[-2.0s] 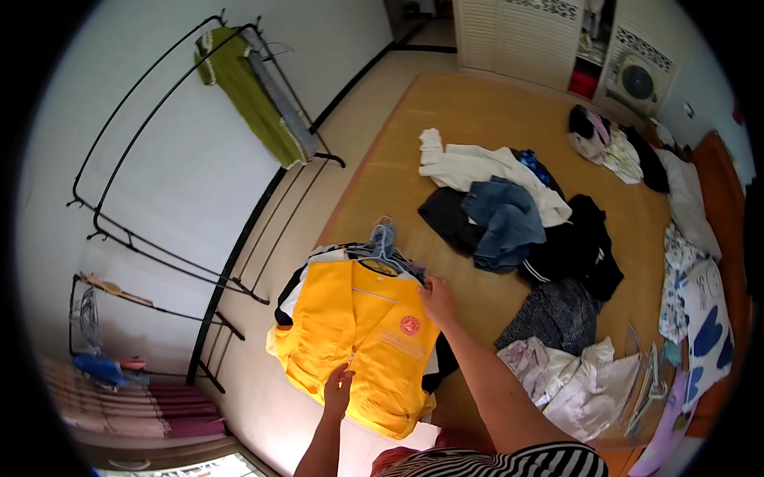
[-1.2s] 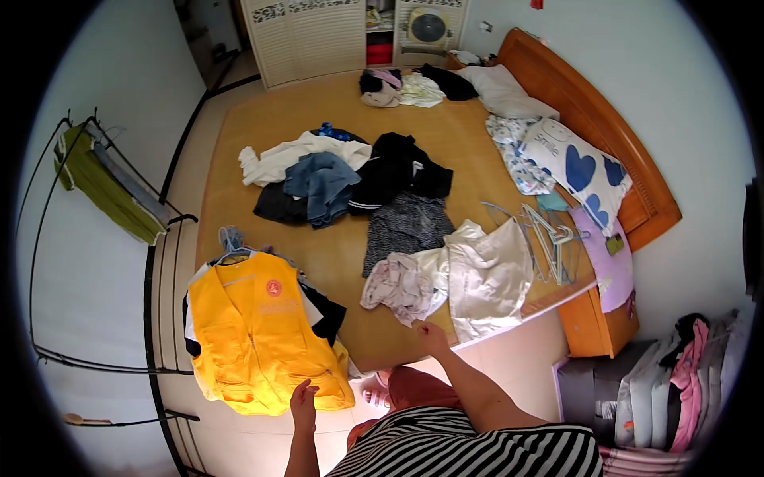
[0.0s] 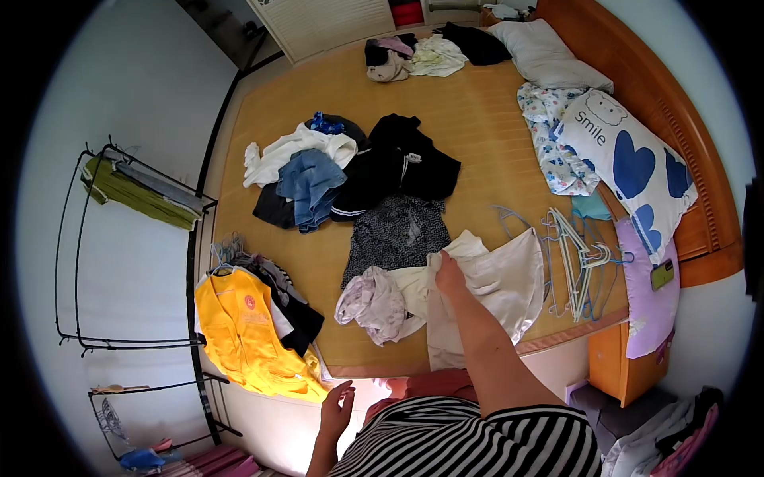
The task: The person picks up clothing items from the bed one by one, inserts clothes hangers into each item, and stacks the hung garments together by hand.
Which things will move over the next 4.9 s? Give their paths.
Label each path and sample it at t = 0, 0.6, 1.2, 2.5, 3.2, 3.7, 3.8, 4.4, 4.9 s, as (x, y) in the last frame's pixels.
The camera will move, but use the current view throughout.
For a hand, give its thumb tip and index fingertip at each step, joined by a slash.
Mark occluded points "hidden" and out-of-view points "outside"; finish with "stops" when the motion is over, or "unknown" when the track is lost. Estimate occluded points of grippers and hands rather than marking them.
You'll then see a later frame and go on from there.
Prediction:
beige shorts: (489, 292) (492, 308) (366, 298) (352, 331) (320, 323) (376, 345) (380, 340) (360, 356) (363, 362)
left hand: (352, 393)/(350, 384) (348, 364)/(349, 353) (322, 300)/(300, 280) (257, 322)/(260, 297) (249, 313)/(241, 277) (353, 357)/(360, 346) (346, 351)/(352, 347) (330, 344)/(339, 349) (336, 352)/(344, 359)
right hand: (441, 272)/(442, 256) (457, 301)/(462, 289) (417, 410)/(395, 407) (417, 342)/(439, 341) (348, 365)/(353, 347) (344, 358)/(345, 345) (359, 345)/(364, 335) (369, 361)/(372, 352) (365, 371)/(368, 364)

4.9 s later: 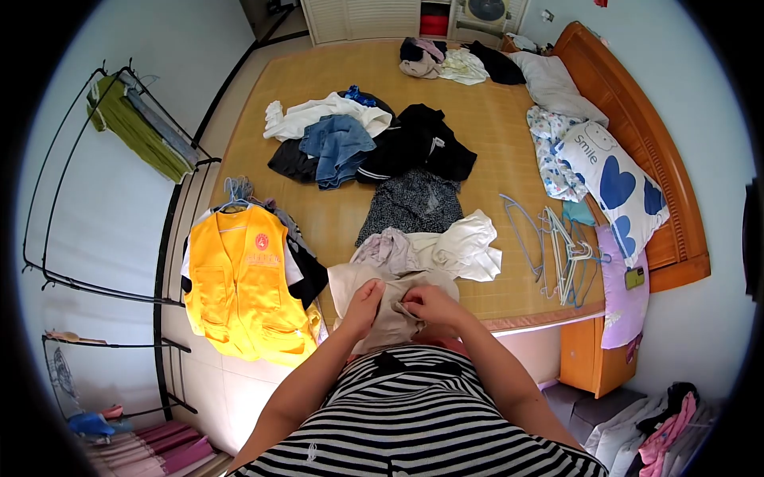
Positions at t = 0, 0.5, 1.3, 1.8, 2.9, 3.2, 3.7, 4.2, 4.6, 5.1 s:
beige shorts: (389, 308) (388, 302) (389, 305) (388, 303) (395, 291) (394, 294) (393, 293) (402, 294) (405, 282) (404, 259)
left hand: (381, 282)/(387, 291) (382, 275)/(394, 281) (379, 279)/(391, 282) (375, 279)/(389, 281) (393, 302)/(393, 303) (380, 304)/(385, 302) (384, 300)/(376, 274) (389, 270)/(394, 266) (363, 263)/(353, 255) (322, 232)/(319, 222)
right hand: (405, 306)/(406, 301) (400, 300)/(408, 296) (398, 300)/(399, 296) (402, 297)/(406, 294) (434, 283)/(436, 281) (428, 285)/(433, 271) (415, 286)/(416, 280) (428, 295)/(432, 279) (467, 293)/(483, 292) (494, 273)/(504, 266)

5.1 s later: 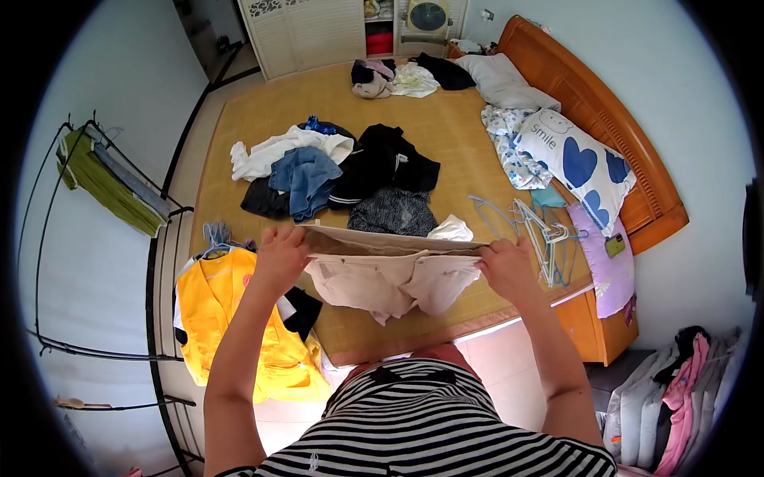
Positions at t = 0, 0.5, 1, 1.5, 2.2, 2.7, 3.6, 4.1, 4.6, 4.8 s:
beige shorts: (392, 272) (350, 282) (354, 286) (374, 264) (434, 268) (458, 260) (479, 246) stops
left hand: (310, 261)/(305, 252) (282, 254)/(283, 250) (265, 258)/(266, 256) (271, 241)/(261, 232) (358, 251)/(361, 241) (413, 233)/(413, 232) (449, 258)/(446, 253) (445, 252)/(443, 248) (446, 254)/(442, 251) (447, 258)/(440, 253)
right hand: (478, 268)/(486, 259) (509, 265)/(509, 265) (436, 292)/(433, 280) (475, 235)/(479, 226) (511, 235)/(506, 237) (511, 242)/(508, 245) (533, 270)/(545, 266) (514, 271)/(511, 257) (542, 259)/(546, 253) (542, 258)/(544, 254)

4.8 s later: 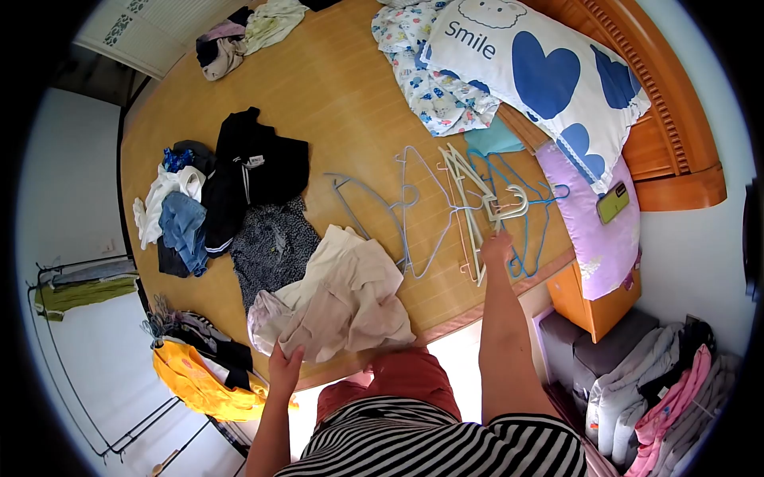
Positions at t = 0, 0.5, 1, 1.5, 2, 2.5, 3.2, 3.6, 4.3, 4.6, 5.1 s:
beige shorts: (349, 305) (338, 329) (275, 400) (262, 403) (265, 395) (247, 409) (221, 454) (245, 461) (240, 431) (241, 424) (238, 432)
thick white plastic hanger: (480, 203) (489, 233) (455, 276) (371, 277) (461, 250) (338, 299) (269, 426) (232, 434) (200, 432) (185, 400) (201, 410)
lavender wire hanger: (427, 211) (427, 211) (442, 307) (346, 334) (349, 426) stops
left hand: (299, 347)/(294, 336) (288, 359)/(285, 347) (231, 407)/(226, 399) (227, 410)/(219, 401) (230, 403)/(222, 392) (218, 411)/(203, 394) (195, 445)/(177, 427) (226, 447)/(209, 438) (187, 457)/(167, 452) (180, 440)/(164, 428) (189, 431)/(176, 418)
right hand: (491, 243)/(495, 233) (499, 252)/(501, 245) (480, 301)/(481, 289) (407, 308)/(411, 305) (459, 290)/(455, 294) (390, 325)/(400, 323) (323, 435)/(328, 429) (247, 439)/(250, 438) (290, 366)/(278, 349) (323, 376)/(317, 372) (325, 404)/(317, 402)

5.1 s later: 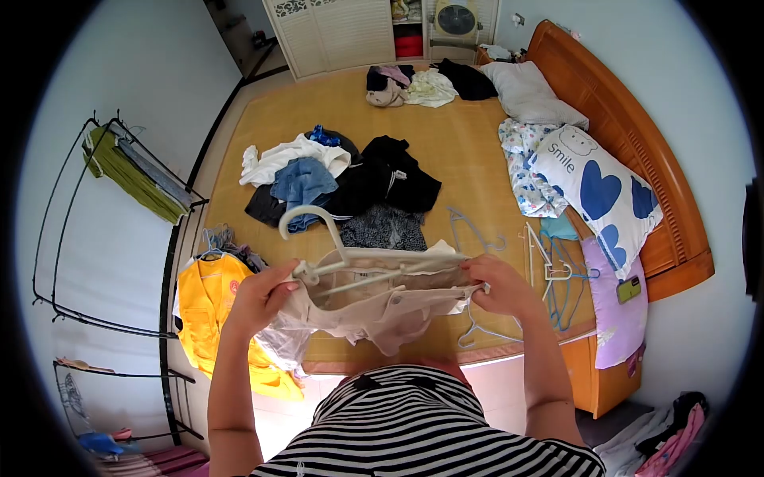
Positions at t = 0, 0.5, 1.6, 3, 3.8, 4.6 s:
beige shorts: (376, 301) (376, 293) (373, 307) (395, 296) (382, 286) (357, 303)
thick white plastic hanger: (356, 262) (353, 244) (373, 276) (437, 226) (392, 226) (350, 249)
left hand: (293, 288)/(294, 266) (290, 276)/(294, 252) (310, 300)/(321, 278) (290, 253)/(296, 247) (293, 282)/(287, 278) (268, 304)/(266, 289)
right hand: (479, 289)/(477, 283) (484, 286)/(487, 281) (429, 275)/(434, 260) (491, 263)/(504, 262) (472, 270)/(476, 251) (421, 280)/(426, 278)

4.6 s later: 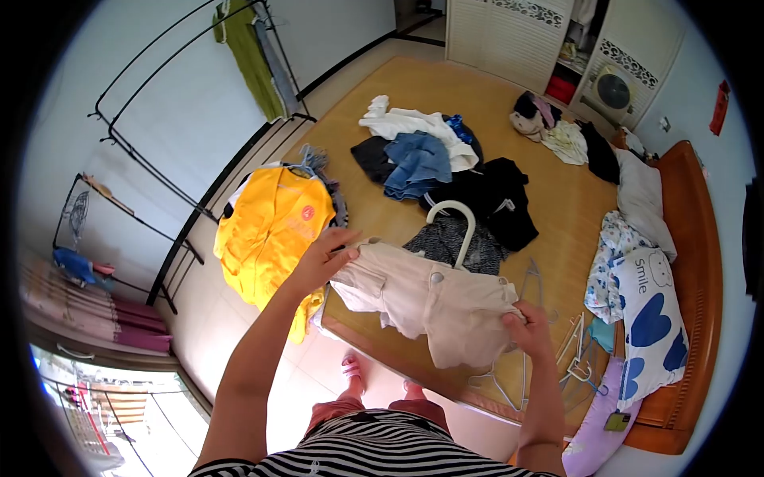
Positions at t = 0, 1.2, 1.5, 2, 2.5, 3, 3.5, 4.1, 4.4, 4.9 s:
beige shorts: (427, 301) (204, 290) (235, 241) (274, 212) (278, 221) stops
thick white plastic hanger: (460, 253) (205, 242) (248, 191) (300, 158) stops
left hand: (357, 258)/(361, 242) (154, 247)/(162, 258) (194, 195)/(197, 208) (255, 170)/(251, 160) (254, 246)/(255, 226) (257, 265)/(261, 245) (243, 286)/(249, 266) (252, 284)/(254, 287) (300, 298)/(302, 300) (376, 332)/(377, 329)
right hand: (504, 318)/(507, 318) (231, 289)/(237, 284) (267, 241)/(274, 240) (313, 198)/(320, 198) (317, 194)/(326, 196) (267, 245)/(274, 227) (259, 300)/(263, 296) (308, 335)/(312, 331) (383, 357)/(386, 354) (482, 368)/(488, 367)

